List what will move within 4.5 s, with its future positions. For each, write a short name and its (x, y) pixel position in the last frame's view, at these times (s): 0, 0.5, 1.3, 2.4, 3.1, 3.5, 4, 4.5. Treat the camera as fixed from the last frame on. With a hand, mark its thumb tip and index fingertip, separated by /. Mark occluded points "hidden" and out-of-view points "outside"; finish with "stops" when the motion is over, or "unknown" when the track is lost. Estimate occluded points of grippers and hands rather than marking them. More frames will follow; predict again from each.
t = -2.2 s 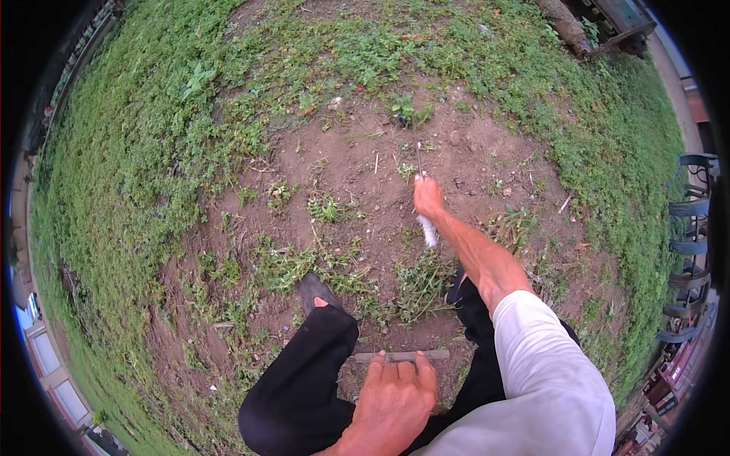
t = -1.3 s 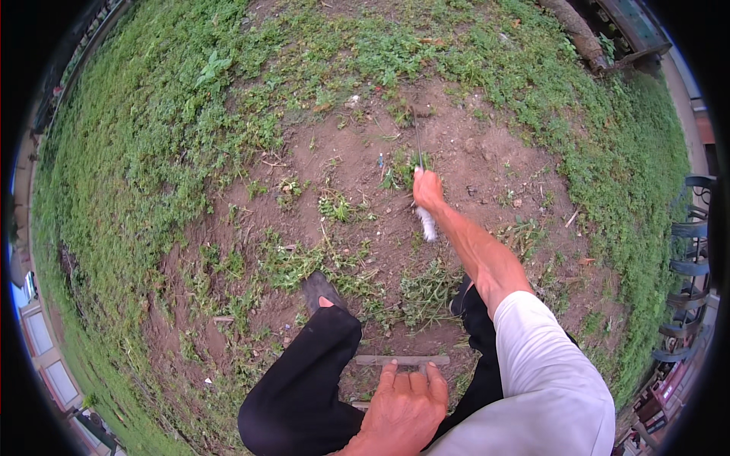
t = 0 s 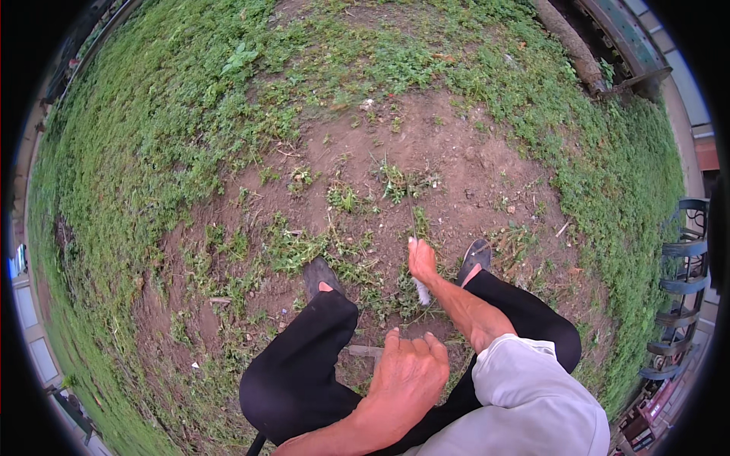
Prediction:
small hand hoe with white-wrapped handle: (415, 238) (430, 220) (428, 247) (429, 254) (435, 259) (489, 194) (464, 218) (480, 227)
left hand: (423, 364)/(427, 339) (428, 360)/(430, 338) (441, 355)/(442, 347) (423, 354)/(423, 351) (442, 332)/(442, 331) (438, 320)/(436, 316) (435, 304)/(436, 299) (426, 284)/(420, 277)
right hand: (410, 239)/(415, 248) (424, 221)/(426, 233) (430, 249)/(433, 258) (430, 237)/(423, 254) (427, 264)/(424, 280) (487, 191)/(476, 205) (466, 218)/(451, 231) (475, 231)/(462, 239)

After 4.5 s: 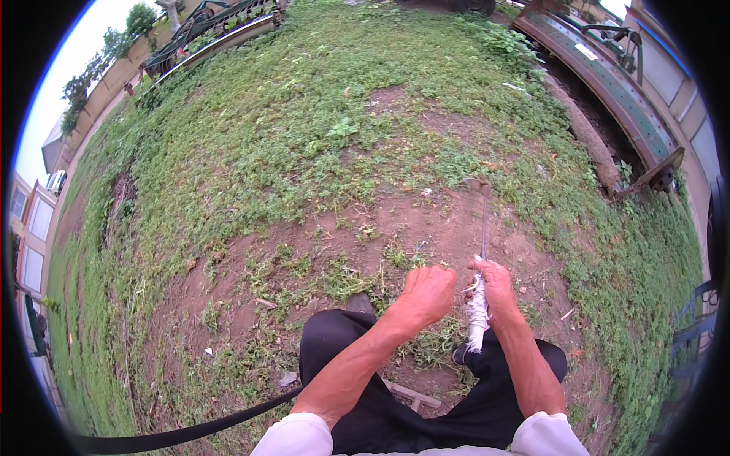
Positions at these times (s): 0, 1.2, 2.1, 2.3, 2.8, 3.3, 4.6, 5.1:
small hand hoe with white-wrapped handle: (482, 258) (390, 236) (385, 243) (383, 243) (394, 238) (431, 227) (443, 320) (475, 300)
left hand: (446, 288)/(442, 286) (372, 202)/(382, 207) (353, 197)/(374, 209) (351, 197)/(372, 208) (368, 204)/(389, 211) (383, 208)/(385, 204) (376, 205)/(383, 200) (385, 208)/(392, 203)
right hand: (479, 258)/(471, 265) (416, 308)/(425, 276) (403, 307)/(418, 297) (401, 306)/(418, 296) (418, 298)/(428, 282) (424, 282)/(429, 278) (438, 340)/(446, 342) (462, 321)/(468, 327)

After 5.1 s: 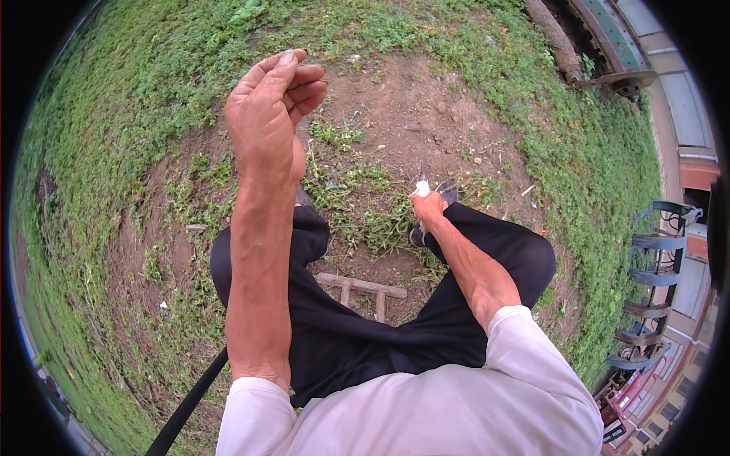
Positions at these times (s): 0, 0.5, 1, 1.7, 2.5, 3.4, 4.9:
small hand hoe with white-wrapped handle: (422, 173) (417, 177) (411, 182) (412, 176) (399, 206) (371, 221) (387, 223)
left hand: (285, 61)/(297, 55) (290, 63)/(301, 58) (292, 65)/(305, 60) (292, 64)/(305, 63) (297, 62)/(312, 57) (300, 63)/(315, 58) (309, 62)/(323, 58)
right hand: (411, 199)/(418, 204) (406, 204)/(414, 207) (403, 208)/(413, 210) (404, 204)/(413, 207) (391, 234)/(399, 237) (371, 250)/(380, 249) (383, 252)/(393, 252)

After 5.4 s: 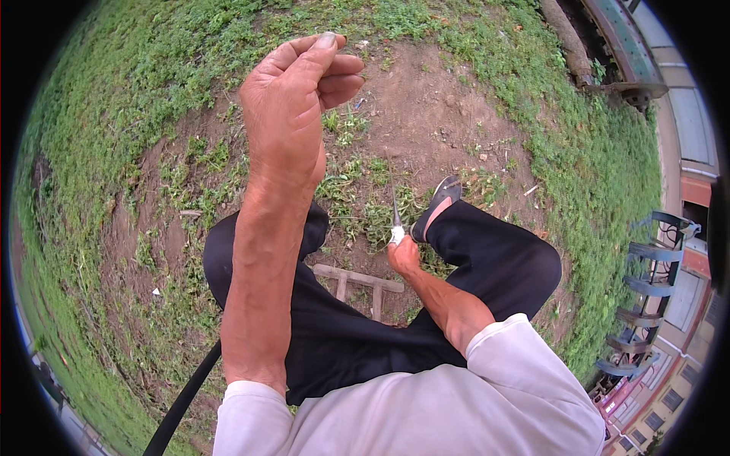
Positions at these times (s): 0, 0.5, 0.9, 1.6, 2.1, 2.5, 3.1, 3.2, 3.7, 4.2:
small hand hoe with white-wrapped handle: (396, 213) (402, 206) (408, 193) (389, 207) (409, 189) (425, 173) (402, 194) (402, 195) (399, 196) (399, 186)
left hand: (326, 39)/(341, 37) (326, 40)/(342, 36) (331, 40)/(348, 38) (390, 47)/(401, 58) (442, 138)/(423, 136) (434, 136)/(416, 131) (426, 141)/(409, 135) (425, 143)/(408, 136) (421, 144)/(405, 139) (419, 145)/(402, 139)
right hand: (392, 239)/(401, 240) (395, 233)/(403, 235) (395, 224)/(405, 226) (377, 211)/(384, 212) (384, 195)/(390, 199) (419, 183)/(421, 188) (392, 214)/(397, 219) (393, 215)/(398, 221) (391, 218)/(397, 222) (387, 208)/(391, 214)

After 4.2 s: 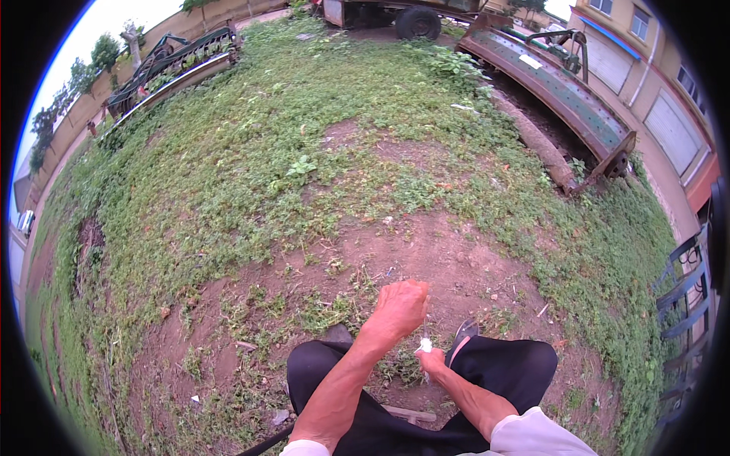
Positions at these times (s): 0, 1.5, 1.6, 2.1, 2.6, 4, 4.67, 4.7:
small hand hoe with white-wrapped handle: (425, 335) (388, 287) (384, 286) (389, 285) (397, 291) (423, 299) (420, 307) (419, 306)
left hand: (429, 299)/(418, 297) (354, 241)/(377, 243) (348, 241)/(372, 243) (356, 243)/(385, 252) (372, 248)/(396, 266) (423, 268)/(434, 280) (429, 279)/(432, 284) (429, 279)/(431, 285)
right hand: (417, 353)/(420, 358) (408, 343)/(420, 320) (408, 344)/(421, 318) (409, 340)/(425, 315) (406, 346)/(416, 328) (412, 339)/(413, 330) (418, 328)/(420, 339) (416, 328)/(418, 336)

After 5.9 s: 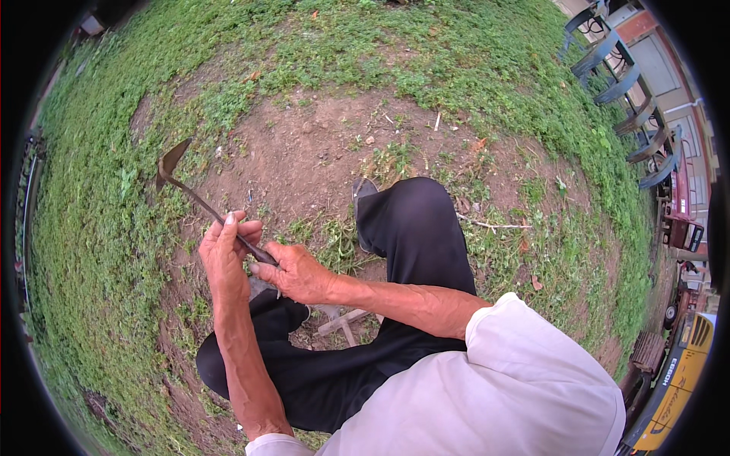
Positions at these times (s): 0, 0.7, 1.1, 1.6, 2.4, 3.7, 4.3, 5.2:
small hand hoe with white-wrapped handle: (248, 245) (239, 246) (240, 246) (243, 246) (255, 241) (316, 261) (327, 274) (296, 251)
left hand: (230, 217)/(241, 215) (216, 216)/(225, 214) (218, 215)/(226, 213) (220, 215)/(228, 214) (243, 211)/(252, 218) (269, 226)/(269, 222) (274, 236)/(274, 231) (250, 241)/(242, 243)
right hand: (254, 270)/(267, 265) (254, 273)/(269, 264) (252, 273)/(266, 263) (252, 272)/(260, 260) (264, 261)/(262, 253) (290, 252)/(293, 249) (298, 272)/(301, 260) (290, 261)/(302, 259)

